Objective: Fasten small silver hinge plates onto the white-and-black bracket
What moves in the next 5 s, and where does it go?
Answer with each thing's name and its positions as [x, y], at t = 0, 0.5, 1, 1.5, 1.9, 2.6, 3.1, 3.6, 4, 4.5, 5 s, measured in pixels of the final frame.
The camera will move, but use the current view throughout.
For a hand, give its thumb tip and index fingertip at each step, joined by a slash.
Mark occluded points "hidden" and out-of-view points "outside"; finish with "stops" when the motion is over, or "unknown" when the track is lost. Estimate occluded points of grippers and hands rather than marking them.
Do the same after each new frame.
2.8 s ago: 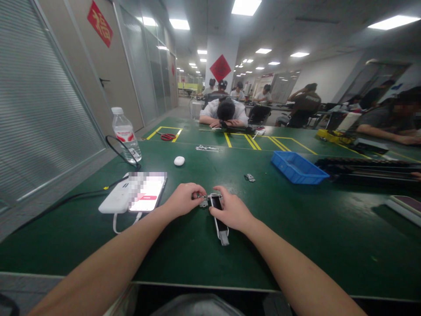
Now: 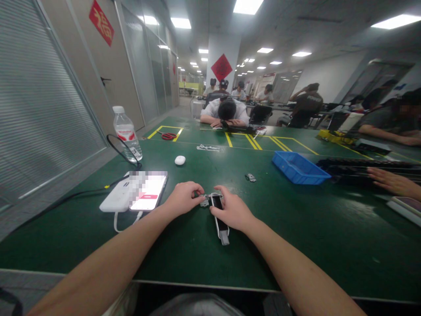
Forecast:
small silver hinge plate: [251, 177] [251, 177] [251, 177] [251, 177] [251, 177] [251, 177] [251, 177] [250, 177] [246, 184] [244, 187] [233, 194]
left hand: [203, 198]/[203, 196] [202, 198]/[204, 197] [203, 199]/[204, 198] [204, 198]/[205, 197] [203, 198]/[205, 197] [203, 199]/[204, 198] [207, 203]/[211, 191] [214, 207]/[214, 191] [215, 209]/[217, 195] [218, 215]/[217, 191] [218, 215]/[216, 190]
right hand: [213, 208]/[214, 189] [213, 208]/[214, 189] [213, 208]/[214, 189] [212, 208]/[214, 189] [213, 208]/[214, 189] [213, 208]/[214, 190] [213, 202]/[218, 186] [246, 185]/[250, 174] [243, 186]/[245, 176] [240, 190]/[241, 177] [229, 199]/[225, 188]

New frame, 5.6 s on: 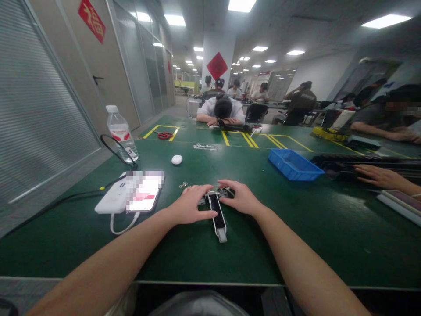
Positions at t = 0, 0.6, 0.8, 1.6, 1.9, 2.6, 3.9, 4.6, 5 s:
left hand: [216, 214]/[214, 189] [215, 214]/[214, 189] [215, 214]/[214, 188] [216, 214]/[215, 189] [216, 214]/[216, 189] [212, 207]/[212, 187] [201, 189]/[204, 185] [210, 198]/[215, 190] [200, 195]/[204, 194]
right hand: [222, 199]/[217, 183] [224, 197]/[217, 183] [223, 197]/[217, 182] [221, 198]/[216, 184] [221, 198]/[215, 184] [225, 192]/[219, 182] [223, 188]/[219, 184] [216, 194]/[216, 190] [226, 194]/[225, 187]

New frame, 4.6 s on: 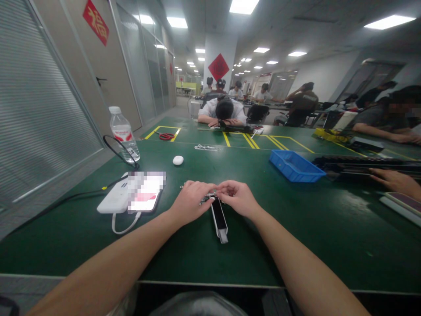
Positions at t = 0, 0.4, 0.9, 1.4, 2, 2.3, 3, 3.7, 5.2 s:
left hand: [211, 199]/[216, 190] [201, 195]/[205, 195] [202, 198]/[204, 196] [203, 198]/[204, 196] [203, 198]/[204, 197] [203, 197]/[203, 197] [202, 193]/[203, 196] [203, 196]/[203, 194] [203, 198]/[203, 197]
right hand: [217, 195]/[217, 191] [227, 194]/[226, 188] [225, 195]/[223, 190] [226, 197]/[222, 192] [225, 196]/[222, 195] [225, 197]/[222, 194] [225, 197]/[221, 191] [225, 197]/[222, 192] [225, 197]/[222, 195]

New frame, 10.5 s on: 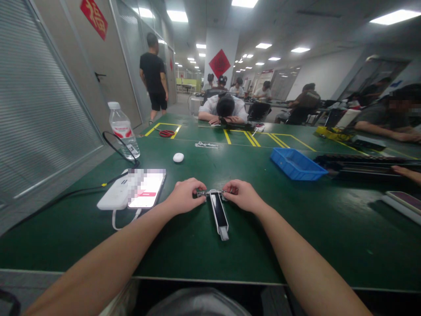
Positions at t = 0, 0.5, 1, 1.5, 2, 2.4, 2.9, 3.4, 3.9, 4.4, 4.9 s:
right hand: [225, 195]/[224, 193] [225, 193]/[222, 193] [225, 194]/[222, 193] [226, 193]/[223, 194] [226, 189]/[224, 189] [226, 194]/[222, 192] [230, 195]/[222, 191] [225, 188]/[228, 190] [213, 197]/[228, 208] [217, 193]/[230, 204] [210, 201]/[225, 209]

